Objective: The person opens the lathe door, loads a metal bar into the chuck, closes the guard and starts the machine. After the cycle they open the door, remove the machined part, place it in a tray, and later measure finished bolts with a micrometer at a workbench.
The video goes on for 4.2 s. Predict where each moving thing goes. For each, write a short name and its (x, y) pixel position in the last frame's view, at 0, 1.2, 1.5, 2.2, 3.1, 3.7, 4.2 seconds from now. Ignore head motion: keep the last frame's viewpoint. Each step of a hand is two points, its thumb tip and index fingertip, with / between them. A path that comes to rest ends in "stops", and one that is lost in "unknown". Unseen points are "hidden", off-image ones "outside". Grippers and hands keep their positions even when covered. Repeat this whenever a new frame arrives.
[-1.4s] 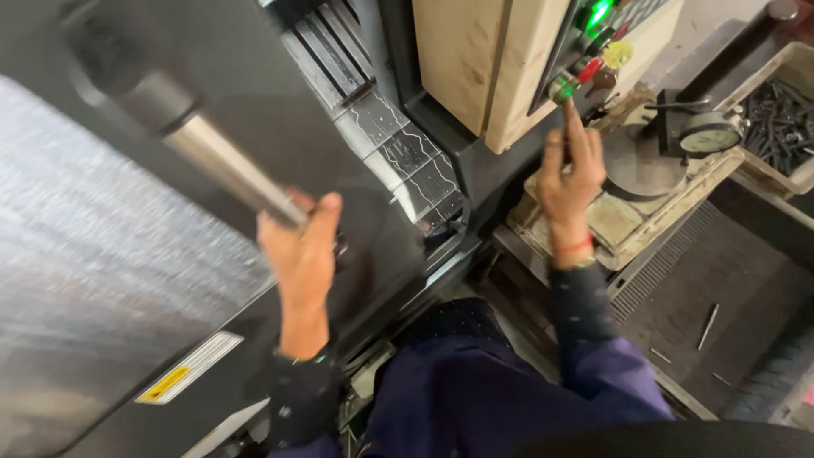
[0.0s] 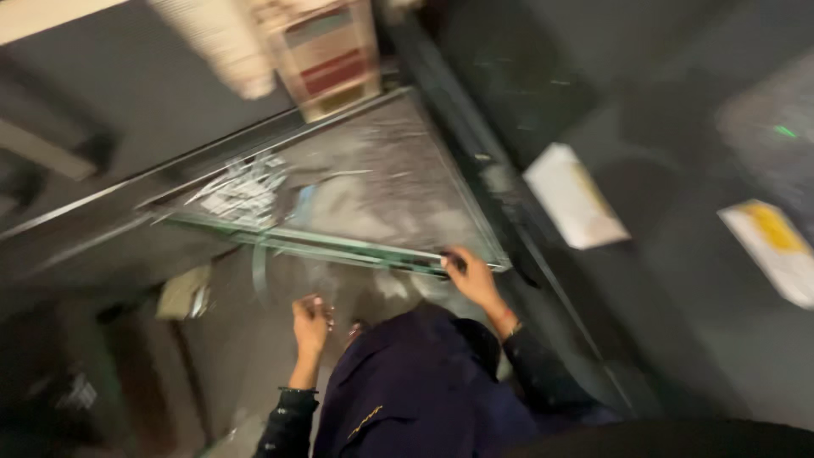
air blow gun with hose: (454, 262) (302, 335) (298, 338) (306, 312) (341, 200) hidden hidden
small dark metal sleeve: (318, 308) (209, 319) (206, 338) (207, 317) (411, 330) outside outside
left hand: (321, 290)/(319, 290) (186, 307)/(191, 306) (177, 314)/(178, 316) (182, 299)/(184, 292) (414, 322)/(416, 290) (486, 417)/(496, 414) (473, 364)/(479, 359)
right hand: (438, 258)/(442, 244) (321, 347)/(307, 327) (315, 350)/(303, 327) (309, 327)/(300, 303) (409, 330)/(413, 316) outside outside

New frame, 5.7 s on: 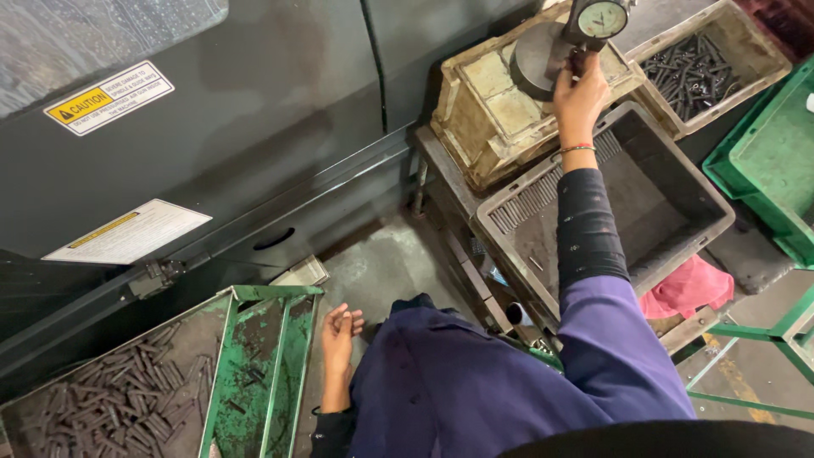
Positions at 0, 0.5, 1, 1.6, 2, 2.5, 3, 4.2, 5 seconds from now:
small dark metal sleeve: (577, 64) (461, 186) (396, 285) (414, 282) (445, 272) (441, 274) (431, 268) (430, 269) (438, 268)
short steel gauge pin: (535, 263) (535, 263) (535, 263) (527, 251) (464, 273) (454, 278) (446, 280) (441, 281) (455, 278)
left hand: (348, 303)/(346, 294) (379, 274)/(384, 264) (406, 282)/(412, 274) (424, 282)/(425, 272) (444, 277)/(449, 264) (430, 284)/(443, 268) (426, 261)/(433, 260) (423, 262)/(423, 252) (439, 274)/(444, 264)
right hand: (566, 58)/(577, 47) (464, 193)/(464, 181) (525, 259)/(526, 253) (521, 255)/(525, 247) (469, 274)/(468, 264) (470, 286)/(461, 271) (454, 286)/(457, 278) (445, 290)/(453, 284) (460, 285)/(471, 280)

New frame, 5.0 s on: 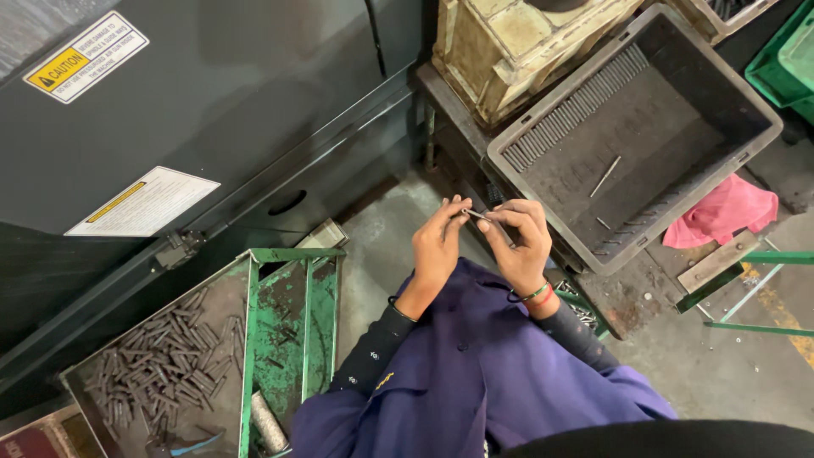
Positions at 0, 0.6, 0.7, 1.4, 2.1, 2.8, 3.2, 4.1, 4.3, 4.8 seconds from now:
small dark metal sleeve: (458, 210) (466, 218) (461, 216) (478, 224) (484, 222) (489, 221) (488, 222) (490, 224) stops
short steel gauge pin: (477, 215) (481, 220) (537, 202) (562, 181) stops
long steel gauge rod: (605, 176) (605, 176) (605, 176) (613, 158) (525, 199) (521, 209) (516, 214) (536, 209) (532, 210) (527, 217)
left hand: (459, 216)/(464, 204) (457, 223)/(470, 211) (454, 221)/(466, 212) (478, 227)/(483, 216) (484, 225)/(488, 213) (483, 227)/(493, 215) (483, 225)/(493, 214) (482, 228)/(490, 218) stops
right hand: (482, 223)/(493, 216) (493, 223)/(501, 213) (537, 204)/(543, 200) (609, 157)/(626, 138) (532, 199)/(546, 169) (525, 215)/(535, 194) (515, 219)/(520, 204) (548, 204)/(551, 197) (542, 207)/(546, 198) (531, 219)/(536, 210)

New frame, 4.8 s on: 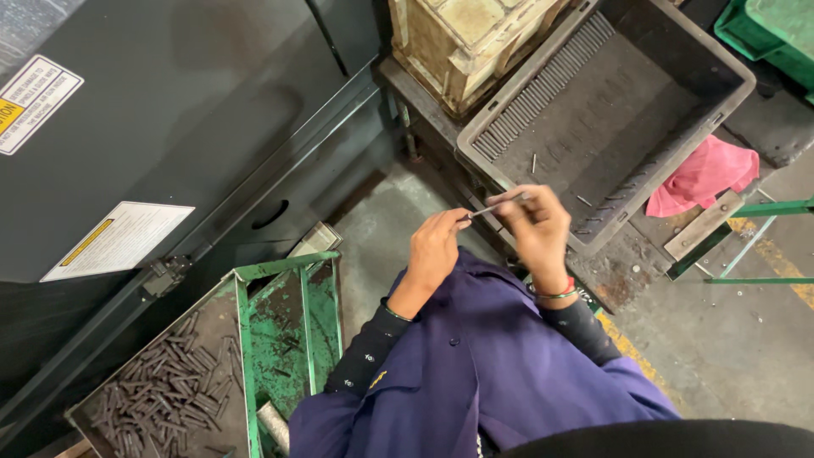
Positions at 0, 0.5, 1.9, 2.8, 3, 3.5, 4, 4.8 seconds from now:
small dark metal sleeve: (463, 219) (444, 211) (355, 354) hidden hidden hidden hidden hidden
long steel gauge rod: (500, 204) (558, 163) hidden hidden hidden hidden hidden hidden
left hand: (457, 223)/(462, 214) (456, 209)/(456, 196) (346, 342)/(333, 340) outside outside outside outside outside
right hand: (505, 204)/(509, 195) (555, 162)/(564, 153) (410, 144)/(408, 137) outside outside outside outside outside

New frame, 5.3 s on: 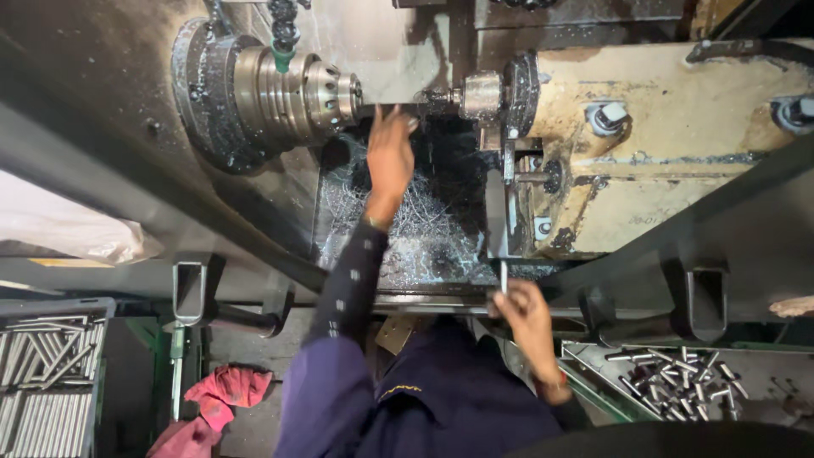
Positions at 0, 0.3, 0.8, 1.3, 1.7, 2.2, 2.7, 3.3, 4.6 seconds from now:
sliding lathe door with taped paper sheet: (95, 216) (95, 216) (95, 216) (95, 216) (95, 216) (95, 216) (36, 220) (222, 243) (441, 193)
plain steel bar blank: (504, 277) (455, 130) (412, 180) (389, 99) (386, 100) (382, 99) (377, 97) (368, 97) hidden
machined steel pin: (404, 122) (289, 280) (160, 311) (167, 315) (168, 315) (156, 314) hidden hidden hidden
left hand: (404, 129)/(408, 115) (297, 268)/(293, 262) (175, 291)/(178, 301) (182, 300)/(176, 305) (183, 303)/(176, 308) (172, 307)/(169, 312) (178, 290)/(179, 283) (265, 273)/(269, 246) (499, 288)/(495, 261)
right hand: (499, 297)/(505, 283) (449, 149)/(465, 138) (416, 174)/(412, 176) (391, 92)/(392, 86) (386, 98)/(386, 91) (372, 103)/(375, 96) (368, 95)/(370, 92) outside (783, 434)/outside

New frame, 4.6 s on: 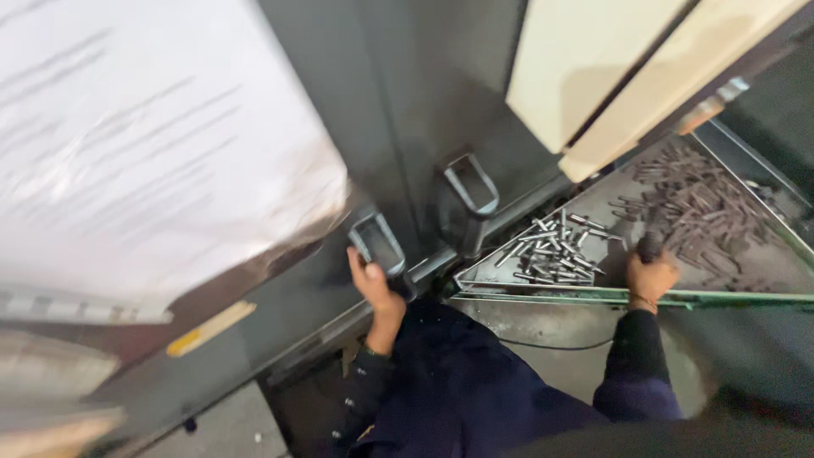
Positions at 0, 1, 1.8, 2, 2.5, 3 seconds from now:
air blow gun with hose: (649, 248) (488, 452) (500, 420) (505, 410) (640, 231) hidden
sliding lathe door with taped paper sheet: (191, 216) (259, 403) stops
machined steel pin: hidden (375, 389) (382, 378) (386, 373) (379, 404) outside
left hand: (368, 260)/(358, 240) (353, 374)/(372, 369) (359, 360)/(379, 356) (363, 358)/(384, 353) (396, 399)/(380, 390) outside
right hand: (631, 231)/(665, 228) outside/(494, 452) (517, 445)/(505, 413) (519, 434)/(509, 404) (607, 222)/(652, 213) (528, 225)/(559, 212)

